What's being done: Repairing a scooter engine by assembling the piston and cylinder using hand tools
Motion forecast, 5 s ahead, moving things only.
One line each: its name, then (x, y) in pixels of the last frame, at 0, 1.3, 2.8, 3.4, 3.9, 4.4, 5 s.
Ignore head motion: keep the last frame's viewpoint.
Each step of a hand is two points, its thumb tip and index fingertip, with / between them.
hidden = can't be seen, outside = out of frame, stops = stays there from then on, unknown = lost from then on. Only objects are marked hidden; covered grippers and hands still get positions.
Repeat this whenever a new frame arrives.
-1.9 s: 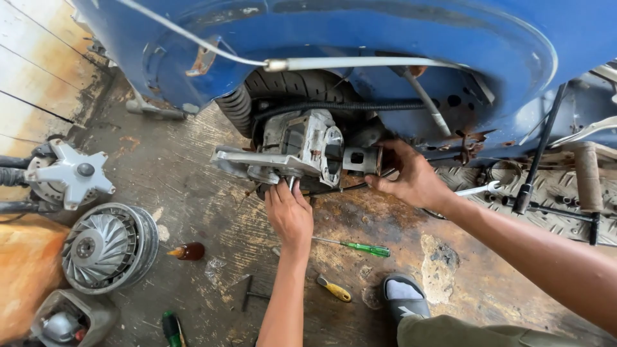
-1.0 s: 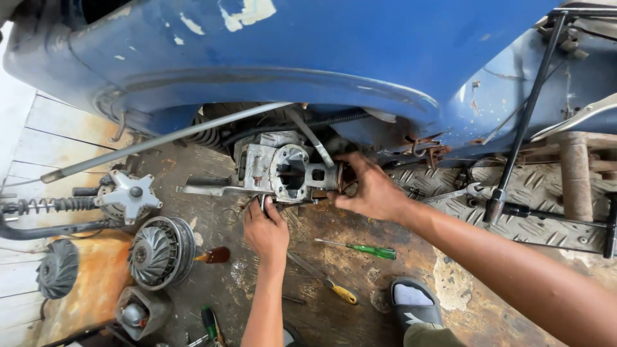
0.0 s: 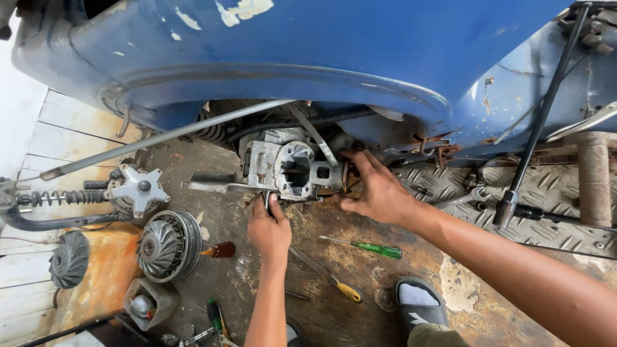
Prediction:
left hand: (273, 197)/(262, 195) (269, 205)/(269, 202) (262, 208)/(248, 202) (263, 214)/(259, 205) (252, 220)/(252, 212) (262, 236)/(267, 232) (239, 281)/(243, 274)
right hand: (340, 203)/(352, 152) (333, 247)/(329, 232) (357, 111)/(330, 123) (332, 119)/(303, 137) (321, 251)/(328, 253) (340, 265)/(351, 259) (274, 288)/(274, 279)

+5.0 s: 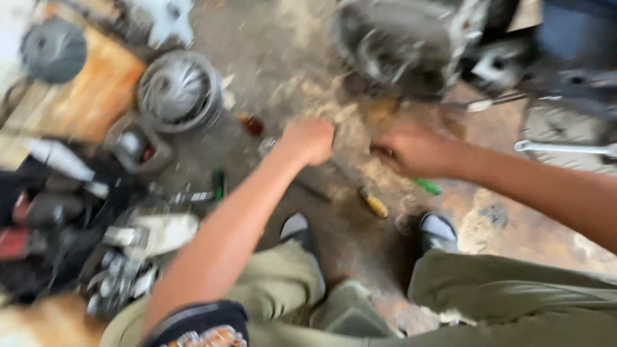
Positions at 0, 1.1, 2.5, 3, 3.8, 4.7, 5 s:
left hand: (320, 146)/(321, 142) (101, 295)/(104, 286) (38, 336)/(42, 320) unknown
right hand: (380, 160)/(376, 154) (127, 251)/(116, 247) (27, 300)/(3, 305) unknown

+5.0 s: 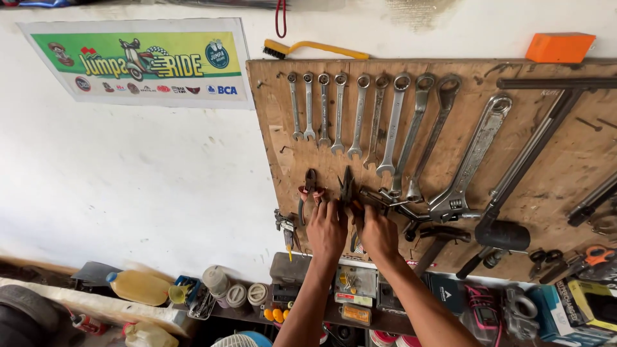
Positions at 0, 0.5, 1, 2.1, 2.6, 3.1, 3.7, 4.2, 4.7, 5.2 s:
orange-handled long-nose pliers: hidden (360, 217) (417, 249) outside outside outside outside outside outside outside
dark needle-nose pliers: (346, 191) (315, 215) (347, 193) hidden hidden hidden hidden hidden hidden hidden
left hand: (342, 211)/(336, 203) (320, 226)/(317, 223) (345, 210)/(340, 206) outside outside outside outside outside outside outside
right hand: (359, 217)/(366, 210) (368, 231)/(370, 226) (415, 265)/(420, 259) outside outside outside outside outside outside outside

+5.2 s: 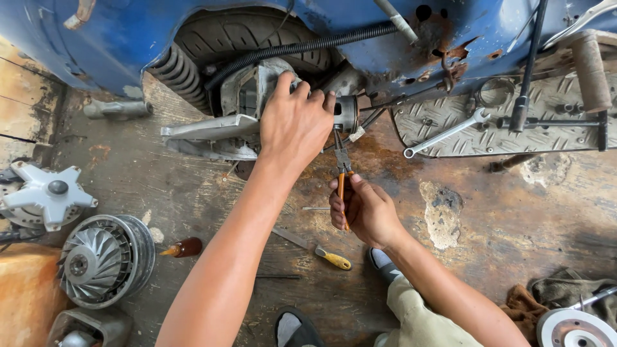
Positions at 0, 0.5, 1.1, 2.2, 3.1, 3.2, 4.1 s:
left hand: (319, 104)/(323, 96) (314, 105)/(336, 94) (317, 103)/(334, 94) (315, 104)/(334, 93) (322, 101)/(319, 105) (315, 104)/(334, 93) (319, 103)/(333, 93)
right hand: (358, 174)/(334, 186) (353, 176)/(334, 188) (346, 179)/(335, 190) (346, 185)/(354, 178) (368, 175)/(352, 190) (358, 177)/(349, 190) (354, 182)/(360, 179)

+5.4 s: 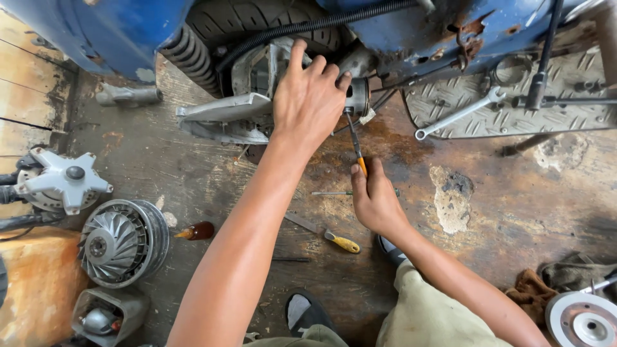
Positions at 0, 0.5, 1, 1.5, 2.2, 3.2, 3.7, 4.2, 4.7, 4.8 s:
orange-handled long-nose pliers: (359, 155) (360, 156) (378, 171) (389, 194) (445, 174) (515, 187) (537, 192) (544, 192) (563, 181) (559, 182)
small wire piston circlip: hidden hidden hidden (368, 137) (410, 191) (485, 202) (508, 205) (509, 201) hidden hidden
left hand: (325, 84)/(342, 74) (324, 85)/(341, 74) (357, 122)/(360, 96) (362, 140)/(359, 134) (403, 198)/(400, 186) (480, 200)/(475, 198) (506, 204)/(498, 203) (506, 199)/(497, 196) (491, 151)/(482, 150) (485, 134)/(478, 134)
right hand: (355, 167)/(359, 169) (369, 160)/(358, 176) (395, 179)/(374, 195) (410, 213)/(378, 210) (419, 202)/(415, 183) (495, 202)/(489, 205) (518, 207)/(510, 212) (524, 205)/(513, 206) (535, 194)/(528, 194) (531, 195)/(525, 195)

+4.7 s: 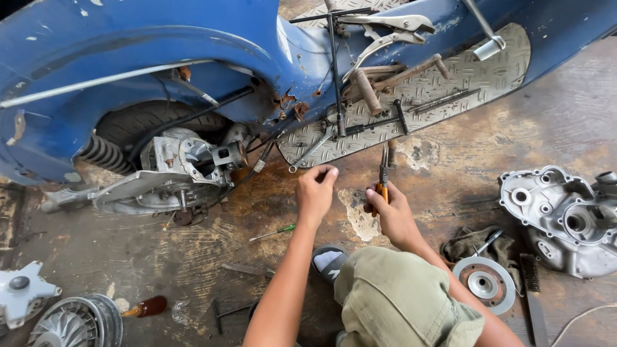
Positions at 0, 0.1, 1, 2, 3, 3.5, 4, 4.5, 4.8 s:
orange-handled long-nose pliers: (383, 178) (382, 179) (358, 188) (258, 204) (244, 208) (243, 209) (241, 209) (248, 209) (248, 213)
left hand: (334, 170)/(334, 171) (331, 160)/(330, 161) (282, 169)/(300, 174) (250, 209)/(274, 203) (255, 209)/(257, 198) (251, 210)/(253, 197) (251, 212)/(251, 201) (258, 212)/(262, 210) (259, 223)/(251, 204)
right hand: (369, 192)/(370, 193) (368, 193)/(369, 194) (356, 208)/(347, 191) (258, 217)/(261, 206) (212, 154)/(232, 144) stops

